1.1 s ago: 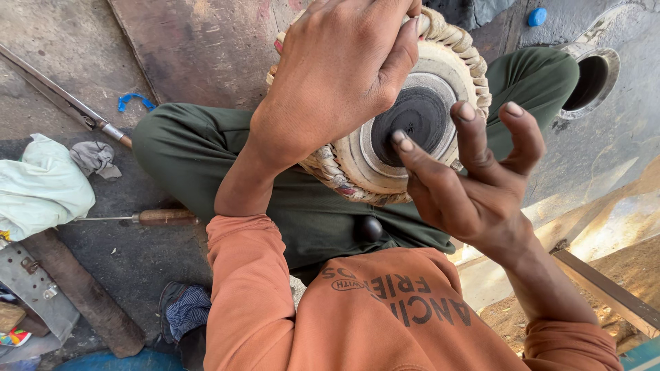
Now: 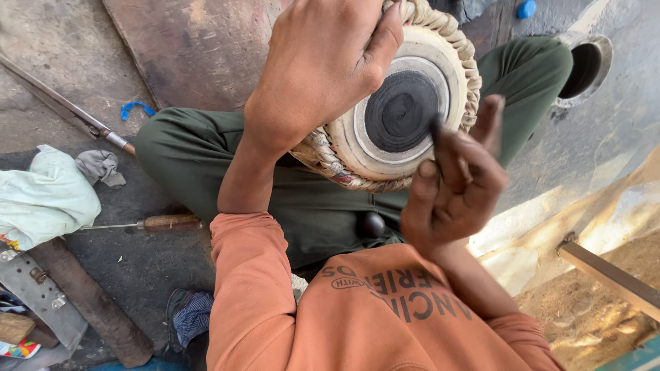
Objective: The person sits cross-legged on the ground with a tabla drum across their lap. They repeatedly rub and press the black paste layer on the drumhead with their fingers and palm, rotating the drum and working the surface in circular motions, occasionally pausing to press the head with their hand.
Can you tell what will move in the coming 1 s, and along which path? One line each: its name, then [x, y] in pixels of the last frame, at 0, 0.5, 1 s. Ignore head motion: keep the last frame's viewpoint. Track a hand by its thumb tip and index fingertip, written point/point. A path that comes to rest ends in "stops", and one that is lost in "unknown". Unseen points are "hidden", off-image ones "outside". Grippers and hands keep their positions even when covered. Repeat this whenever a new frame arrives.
left hand: [388, 14]/[377, 19] outside/[303, 19] [395, 17]/outside
right hand: [431, 143]/[456, 119] [486, 54]/[550, 11] [426, 151]/[416, 123]

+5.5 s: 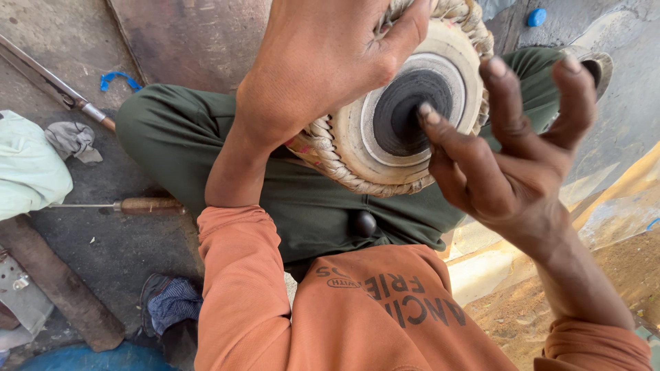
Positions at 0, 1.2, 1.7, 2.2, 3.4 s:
right hand: [447, 146]/[431, 119] [447, 135]/[436, 109] [433, 142]/[420, 120] [428, 154]/[418, 131] [431, 155]/[426, 137]

